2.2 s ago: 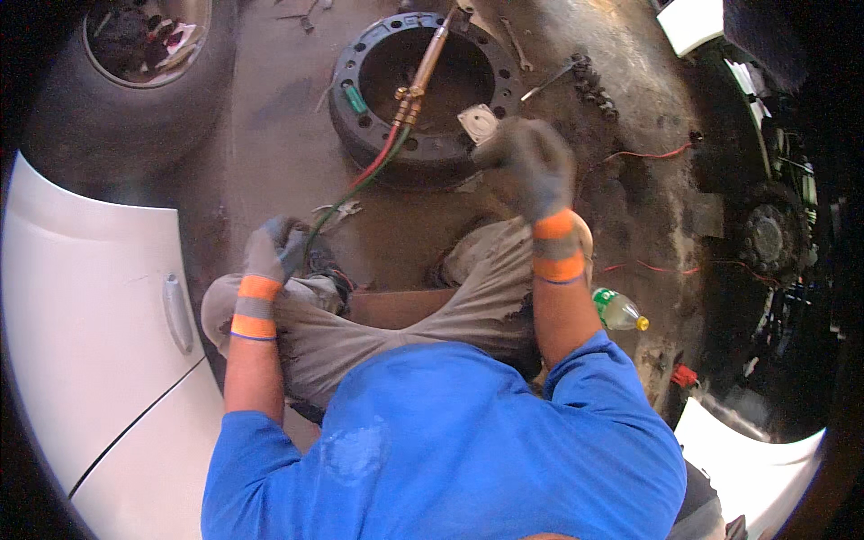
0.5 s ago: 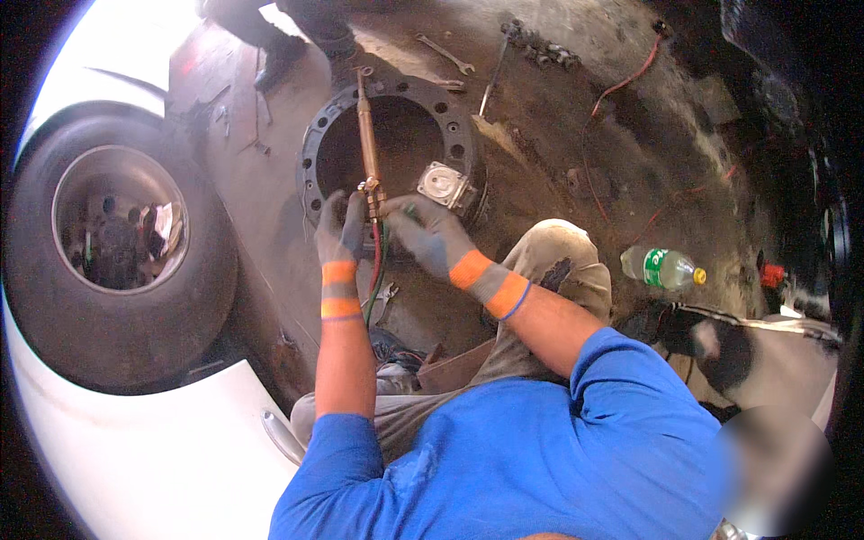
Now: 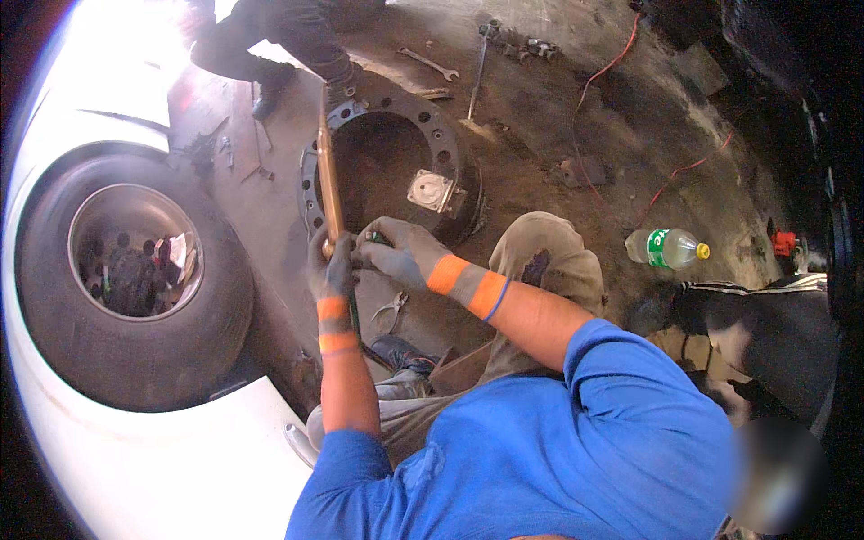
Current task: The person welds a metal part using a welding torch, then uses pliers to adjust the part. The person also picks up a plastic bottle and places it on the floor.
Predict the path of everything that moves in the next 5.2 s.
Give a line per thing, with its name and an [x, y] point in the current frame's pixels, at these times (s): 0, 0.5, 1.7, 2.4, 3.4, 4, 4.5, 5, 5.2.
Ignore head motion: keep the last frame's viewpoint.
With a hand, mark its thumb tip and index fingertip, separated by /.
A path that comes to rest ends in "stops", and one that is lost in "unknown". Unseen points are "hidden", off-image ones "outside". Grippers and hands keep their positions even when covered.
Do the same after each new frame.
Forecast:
brass welding torch with hoses: [327, 169] [369, 303] [383, 299] [390, 291] [394, 303] [383, 295] [389, 299] [402, 282] [403, 281]
left hand: [347, 236]/[336, 229] [371, 393]/[361, 378] [391, 371]/[374, 363] [402, 366]/[377, 366] [395, 385]/[373, 382] [391, 374]/[371, 374] [395, 379]/[374, 381] [399, 363]/[376, 364] [399, 362]/[378, 366]
right hand: [364, 252]/[366, 243] [362, 328]/[362, 325] [377, 317]/[378, 311] [381, 312]/[383, 307] [386, 328]/[389, 322] [377, 316]/[381, 311] [386, 328]/[389, 319] [395, 315]/[399, 300] [393, 316]/[398, 302]

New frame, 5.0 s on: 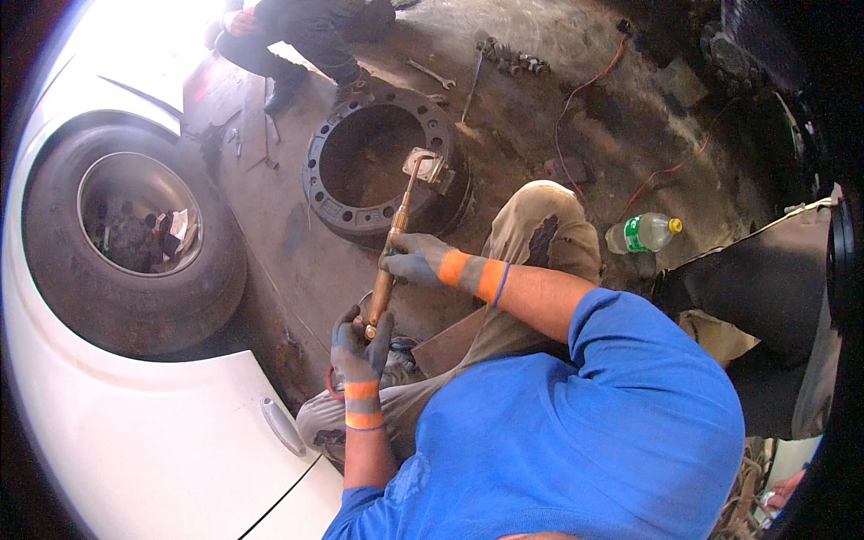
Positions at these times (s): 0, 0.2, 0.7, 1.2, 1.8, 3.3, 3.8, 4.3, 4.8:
brass welding torch with hoses: [394, 240] [395, 240] [394, 241] [396, 243] [396, 239] [421, 214] [432, 236] [453, 239] [450, 241]
left hand: [385, 320]/[362, 322] [385, 319]/[364, 322] [386, 319]/[363, 319] [391, 319]/[368, 323] [389, 317]/[368, 321] [391, 316]/[392, 304] [396, 313]/[394, 302] [412, 309]/[407, 301] [410, 308]/[406, 302]
right hand: [385, 265]/[390, 259] [383, 266]/[389, 261] [387, 262]/[391, 257] [389, 261]/[393, 257] [388, 260]/[392, 256] [467, 116]/[472, 110] [490, 98]/[499, 108] [508, 106]/[528, 84] [495, 105]/[524, 98]

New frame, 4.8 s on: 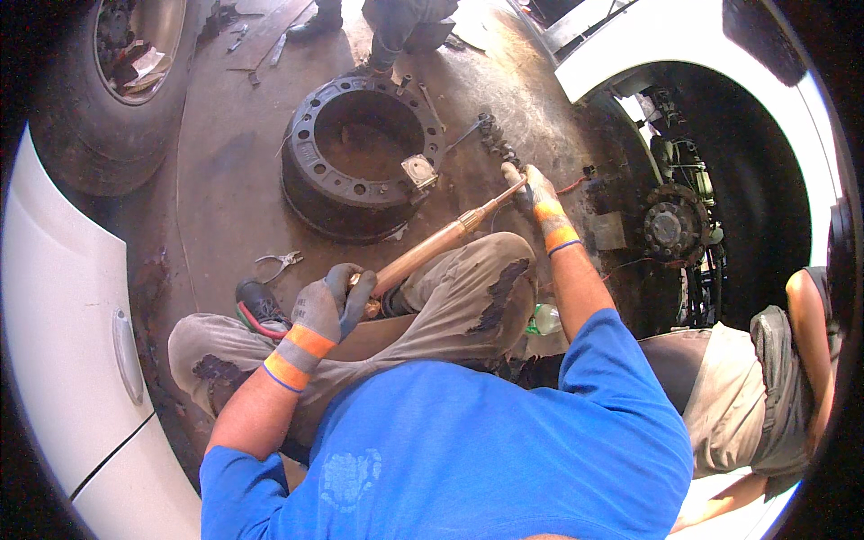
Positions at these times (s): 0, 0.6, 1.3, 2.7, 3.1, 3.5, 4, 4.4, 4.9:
brass welding torch with hoses: [440, 240] [413, 224] [373, 190] [334, 160] [338, 174] [356, 170] [352, 151] [392, 174] [371, 218]
green lighter: hidden hidden [376, 215] hidden hidden hidden hidden [338, 183] [338, 183]
thin filler wire: [289, 135] [289, 135] [289, 135] [289, 135] [289, 135] hidden hidden hidden [539, 167]
left hand: [371, 281]/[357, 275] [356, 265]/[354, 270] [320, 281]/[321, 266] [289, 246]/[294, 233] [296, 267]/[298, 243] [299, 273]/[300, 248] [279, 256]/[292, 238] [318, 254]/[331, 239] [326, 272]/[329, 269]
right hand: [506, 167]/[521, 176] [481, 189]/[487, 185] [346, 210]/[343, 211] [338, 182]/[345, 178] [334, 170]/[341, 157] [292, 160]/[283, 141] [316, 107]/[307, 90] [377, 203]/[360, 198] [544, 165]/[537, 152]

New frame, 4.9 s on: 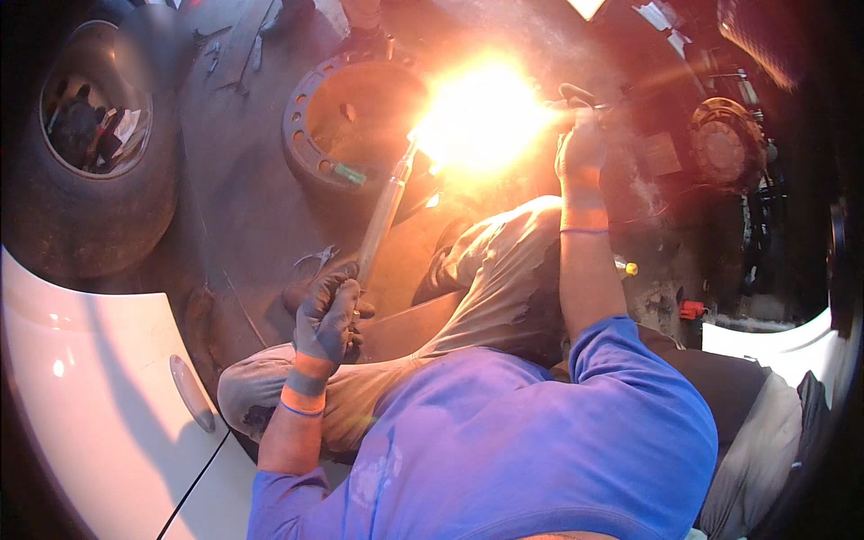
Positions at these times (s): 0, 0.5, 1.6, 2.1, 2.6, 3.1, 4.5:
brass welding torch with hoses: [385, 213] [381, 222] [379, 218] [263, 186] [224, 187] [230, 186] [293, 184]
green lighter: [350, 173] [350, 173] [350, 173] [350, 173] hidden hidden [381, 134]
thin filler wire: [570, 109] [539, 104] [517, 116] [389, 102] [298, 107] [302, 121] hidden
left hand: [348, 286]/[353, 278] [346, 292]/[349, 279] [346, 294]/[349, 279] [263, 282]/[265, 262] [240, 292]/[240, 273] [243, 288]/[241, 268] [285, 296]/[284, 270]
right hand: [576, 104]/[564, 90] [561, 92]/[543, 77] [550, 91]/[531, 75] [342, 132]/[322, 130] [317, 166]/[302, 161] [316, 202]/[294, 175] [380, 123]/[361, 106]

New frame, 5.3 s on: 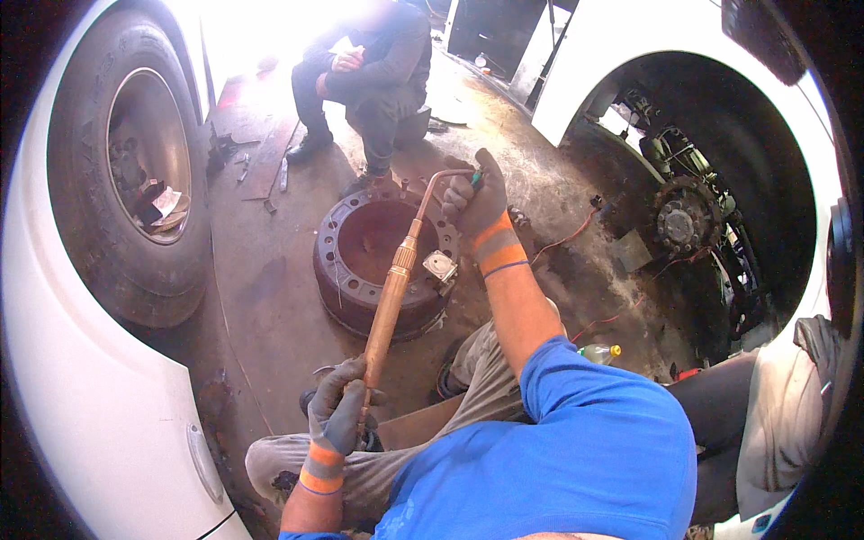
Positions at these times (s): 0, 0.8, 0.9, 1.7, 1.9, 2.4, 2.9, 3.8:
green lighter: [477, 180] [347, 374] [346, 374] [351, 368] [351, 367] [349, 370] [341, 379] hidden
right hand: [481, 155]/[453, 166] [363, 363]/[355, 381] [363, 364]/[355, 381] [371, 376]/[366, 387] [371, 375]/[366, 389] [370, 373]/[369, 390] [372, 372]/[382, 391] [381, 300]/[382, 295]

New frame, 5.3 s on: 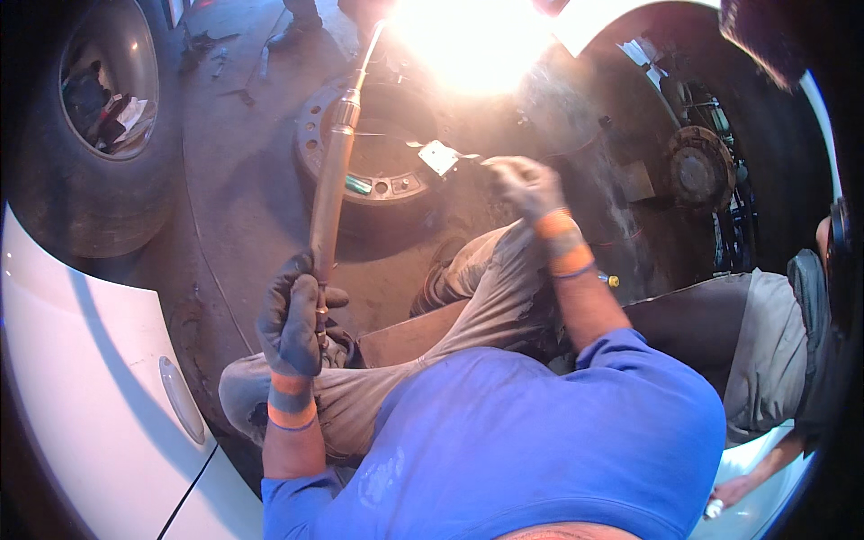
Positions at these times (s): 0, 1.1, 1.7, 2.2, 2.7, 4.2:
brass welding torch with hoses: [335, 162] [346, 167] [380, 196] [394, 227] stops
thin filler wire: [452, 153] hidden hidden [534, 124] [506, 127] [494, 129]
left hand: [304, 285]/[308, 262] [319, 260]/[322, 247] [354, 275]/[355, 261] [364, 296]/[364, 287] [367, 292]/[367, 283] [370, 289]/[367, 278]
right hand: [493, 169]/[488, 168] [506, 105]/[502, 108] [536, 110]/[528, 107] [552, 112]/[539, 105] [534, 110]/[519, 101] [521, 108]/[506, 102]

